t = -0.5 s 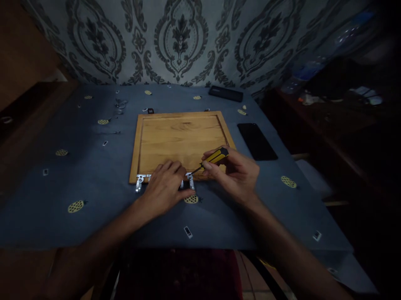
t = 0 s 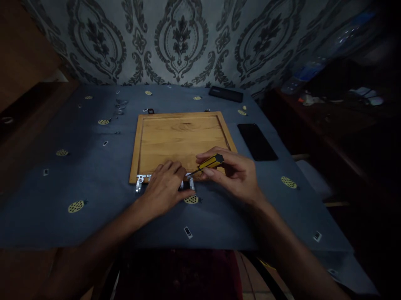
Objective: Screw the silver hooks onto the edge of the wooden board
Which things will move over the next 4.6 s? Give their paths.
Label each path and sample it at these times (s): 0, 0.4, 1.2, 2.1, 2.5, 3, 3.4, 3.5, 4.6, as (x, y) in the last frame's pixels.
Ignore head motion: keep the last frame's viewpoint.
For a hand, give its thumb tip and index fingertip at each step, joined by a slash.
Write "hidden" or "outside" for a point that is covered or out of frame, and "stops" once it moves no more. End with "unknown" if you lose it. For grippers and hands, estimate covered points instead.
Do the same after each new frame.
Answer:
right hand: (200, 170)/(198, 163) (198, 167)/(205, 171) (200, 164)/(206, 168) (201, 161)/(206, 166) (201, 168)/(199, 161) (197, 166)/(206, 172) (195, 165)/(206, 167) (195, 165)/(206, 167) (201, 162)/(209, 168)

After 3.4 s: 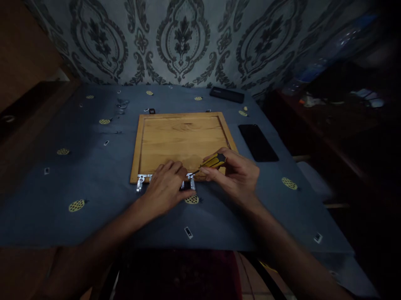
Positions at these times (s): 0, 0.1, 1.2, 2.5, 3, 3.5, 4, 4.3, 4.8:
yellow and black screwdriver: (210, 163) (210, 162) (212, 162) (209, 165) (209, 164) (210, 163) (219, 160) (216, 161) (207, 147)
right hand: (197, 166)/(207, 167) (197, 165)/(207, 167) (202, 163)/(211, 168) (198, 170)/(202, 172) (195, 168)/(207, 171) (194, 164)/(212, 174) (208, 158)/(218, 166) (204, 159)/(216, 168) (207, 139)/(211, 145)

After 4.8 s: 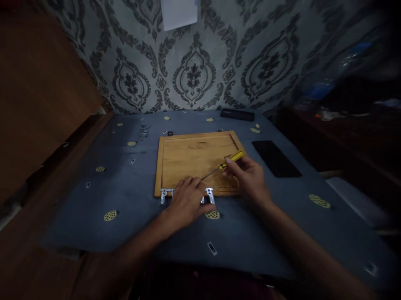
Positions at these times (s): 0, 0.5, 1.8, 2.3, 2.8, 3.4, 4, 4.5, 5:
yellow and black screwdriver: (224, 165) (212, 161) (208, 163) stops
left hand: (215, 208)/(206, 193) (213, 207)/(205, 194) (214, 208)/(206, 195) (213, 207)/(209, 196) (213, 207)/(209, 195) (214, 207)/(208, 195) (198, 191)/(194, 181) (136, 163)/(139, 161) (138, 141)/(136, 139)
right hand: (224, 159)/(228, 163) (215, 156)/(218, 154) (229, 202)/(212, 196) (224, 207)/(213, 202) (221, 208)/(212, 204) (220, 209)/(211, 204) (225, 204)/(211, 202) (222, 210)/(210, 204) (221, 204)/(210, 200)

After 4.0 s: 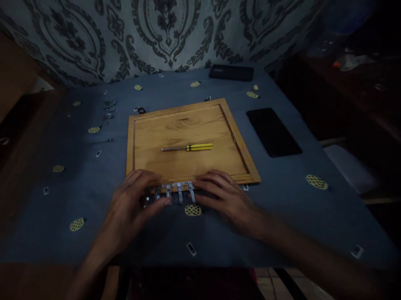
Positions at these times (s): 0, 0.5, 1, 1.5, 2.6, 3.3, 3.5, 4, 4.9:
left hand: (166, 194)/(162, 180) (99, 157)/(104, 154) (101, 126)/(99, 123) (103, 127)/(100, 125) (103, 130)/(99, 125) (105, 143)/(111, 146) (107, 143)/(109, 146) (109, 143)/(110, 141) (104, 146)/(107, 146)

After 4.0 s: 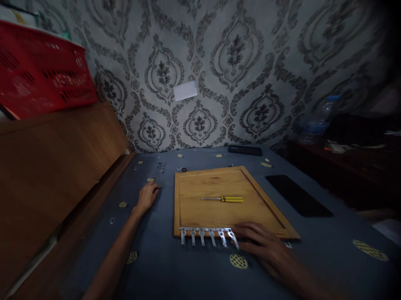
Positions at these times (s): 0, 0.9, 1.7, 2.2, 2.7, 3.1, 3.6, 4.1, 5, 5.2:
small screw: hidden (157, 190) (219, 225) hidden hidden hidden hidden hidden hidden hidden
left hand: (159, 190)/(160, 188) (156, 192)/(157, 192) (217, 222)/(215, 222) (231, 232)/(234, 235) (231, 233)/(235, 237) (231, 233)/(236, 237) (230, 233)/(236, 238) (230, 233)/(236, 238) (241, 258)/(230, 232) (242, 256)/(232, 232)
right hand: (246, 246)/(228, 242) (250, 247)/(230, 246) (246, 249)/(231, 245) (244, 252)/(234, 247) (245, 251)/(236, 248) (245, 251)/(235, 247) (246, 252)/(235, 248) (245, 254)/(234, 248) (243, 250)/(232, 246) (243, 252)/(232, 247)

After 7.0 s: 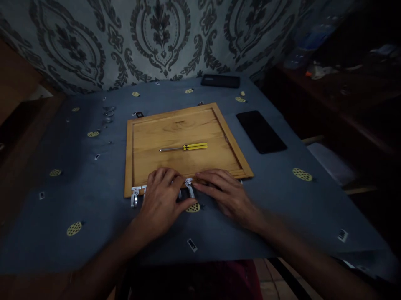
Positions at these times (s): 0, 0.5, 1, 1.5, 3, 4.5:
right hand: (208, 190)/(191, 186) (206, 188)/(185, 184) (209, 186)/(187, 183) (209, 186)/(191, 183) (204, 186)/(184, 186) (201, 149)/(195, 146)

